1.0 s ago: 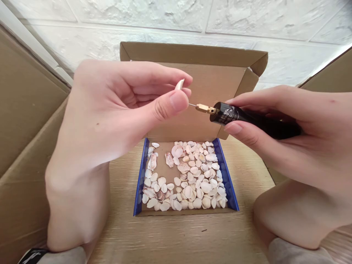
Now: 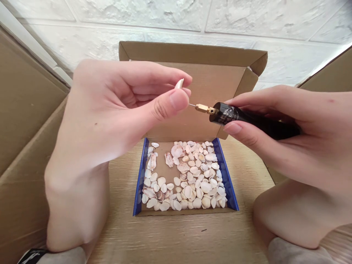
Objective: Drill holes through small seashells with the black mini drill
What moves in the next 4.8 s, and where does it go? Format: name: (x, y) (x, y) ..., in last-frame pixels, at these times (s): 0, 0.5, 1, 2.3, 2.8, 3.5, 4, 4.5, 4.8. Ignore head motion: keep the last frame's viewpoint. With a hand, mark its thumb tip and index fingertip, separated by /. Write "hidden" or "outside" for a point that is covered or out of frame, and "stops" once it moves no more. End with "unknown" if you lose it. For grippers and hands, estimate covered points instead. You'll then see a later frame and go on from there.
left hand: (188, 104)/(199, 85) (188, 104)/(202, 84) (187, 103)/(198, 81) (187, 107)/(198, 81) (187, 103)/(202, 81) (189, 101)/(208, 83) (189, 101)/(204, 84) (188, 105)/(199, 82) (189, 101)/(196, 86)
right hand: (229, 127)/(227, 116) (230, 125)/(227, 114) (233, 123)/(223, 103) (231, 123)/(221, 106) (231, 123)/(221, 109) (231, 124)/(222, 110) (228, 129)/(224, 112) stops

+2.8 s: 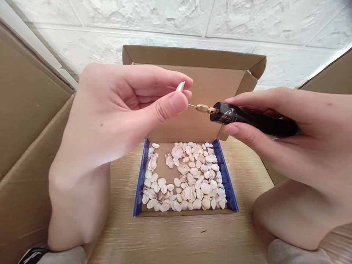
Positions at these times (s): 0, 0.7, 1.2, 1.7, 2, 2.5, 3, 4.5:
small white seashell: (180, 87) (180, 88) (181, 87) (182, 86) (182, 85) (185, 81) (181, 89) (183, 90)
black mini drill: (249, 119) (249, 120) (248, 121) (248, 121) (247, 121) (247, 122) (252, 112) (246, 114)
left hand: (188, 106)/(202, 85) (190, 104)/(209, 86) (190, 104)/(204, 87) (189, 107)/(200, 86) (190, 103)/(197, 89) (190, 102)/(194, 93) (193, 111)/(204, 88) (190, 121)/(205, 84)
right hand: (230, 125)/(221, 111) (230, 126)/(222, 112) (227, 130)/(224, 114) (227, 129)/(225, 115) (228, 129)/(226, 114) (228, 130)/(225, 116) (233, 119)/(226, 99) (232, 124)/(224, 102)

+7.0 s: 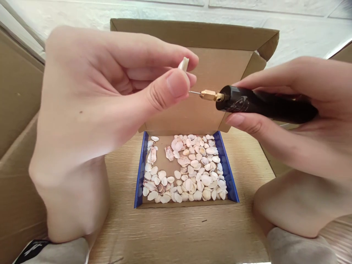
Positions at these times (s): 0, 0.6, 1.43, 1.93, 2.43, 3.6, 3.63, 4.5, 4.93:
small white seashell: (183, 65) (183, 64) (183, 64) (183, 62) hidden (182, 64) (182, 64) (186, 53) (182, 66)
right hand: (235, 117)/(231, 102) (236, 113)/(232, 102) (235, 117)/(232, 104) (232, 115)/(232, 103) (228, 116)/(228, 103) (231, 111)/(226, 102) (230, 111)/(226, 102) (229, 113)/(226, 100) (237, 110)/(227, 90)

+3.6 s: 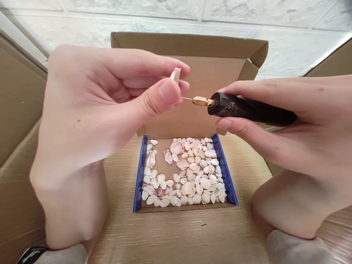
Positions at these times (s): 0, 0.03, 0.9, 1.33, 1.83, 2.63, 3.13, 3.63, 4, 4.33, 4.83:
small white seashell: (175, 76) (176, 75) (178, 66) (176, 77) (176, 79) (177, 78) (176, 78) (176, 77) stops
black mini drill: (247, 109) (247, 109) (246, 110) (247, 106) (247, 109) (250, 102) (250, 114) (248, 113) (247, 115) (243, 117) (247, 103)
left hand: (180, 94)/(191, 72) (180, 94)/(191, 72) (186, 87)/(196, 89) (182, 99)/(198, 71) (183, 102)/(200, 73) (180, 103)/(204, 75) (182, 105)/(200, 74) (188, 108)/(193, 73) (190, 106)/(193, 70) (189, 105)/(189, 68) (180, 104)/(186, 65)
right hand: (224, 116)/(219, 108) (223, 116)/(219, 107) (222, 118)/(219, 106) (229, 115)/(220, 97) (223, 120)/(219, 103) (241, 101)/(225, 96) (224, 117)/(224, 95) (225, 120)/(222, 106) (225, 121)/(223, 108) (222, 122)/(216, 112) (227, 110)/(214, 90)

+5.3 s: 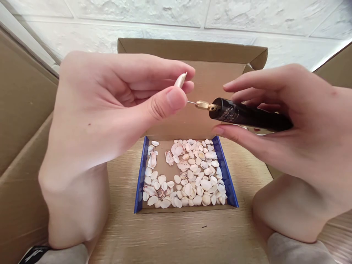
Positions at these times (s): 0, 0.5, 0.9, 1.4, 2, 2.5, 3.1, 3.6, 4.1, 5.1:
black mini drill: (246, 116) (249, 117) (250, 118) (250, 118) (246, 122) (250, 115) (250, 107) (247, 108) (250, 112) (247, 120)
left hand: (196, 104)/(195, 77) (194, 110)/(203, 80) (194, 108)/(198, 76) (193, 105)/(197, 77) (188, 100)/(191, 73) (187, 109)/(193, 74) (191, 108)/(194, 77) (189, 108)/(196, 79) (189, 105)/(197, 77) (190, 105)/(195, 76)
right hand: (221, 128)/(219, 95) (227, 122)/(223, 118) (230, 123)/(229, 111) (227, 123)/(229, 114) (219, 129)/(224, 120) (226, 119)/(223, 108) (230, 116)/(230, 67) (228, 114)/(214, 103) (234, 117)/(219, 102) (231, 120)/(213, 105)

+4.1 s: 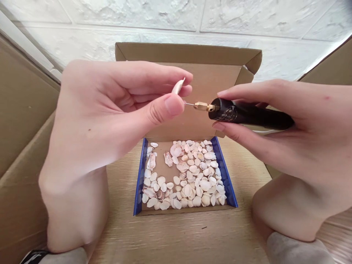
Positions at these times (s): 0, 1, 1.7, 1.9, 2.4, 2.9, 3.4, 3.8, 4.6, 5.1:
black mini drill: (246, 114) (243, 122) (245, 122) (245, 122) (241, 117) (244, 116) (248, 118) (241, 122) (239, 119) (237, 119)
left hand: (187, 109)/(194, 81) (188, 108)/(192, 80) (189, 109)/(194, 82) (188, 111)/(192, 80) (186, 110)/(190, 78) (190, 113)/(192, 82) (185, 112)/(190, 81) (192, 104)/(195, 77) (187, 112)/(192, 80) (188, 116)/(197, 79)
right hand: (231, 119)/(216, 105) (228, 123)/(210, 108) (228, 129)/(219, 103) (229, 127)/(223, 113) (225, 125)/(208, 114) (222, 127)/(215, 114) (226, 125)/(222, 111) (226, 128)/(212, 96) (227, 123)/(211, 123) (223, 134)/(221, 109)

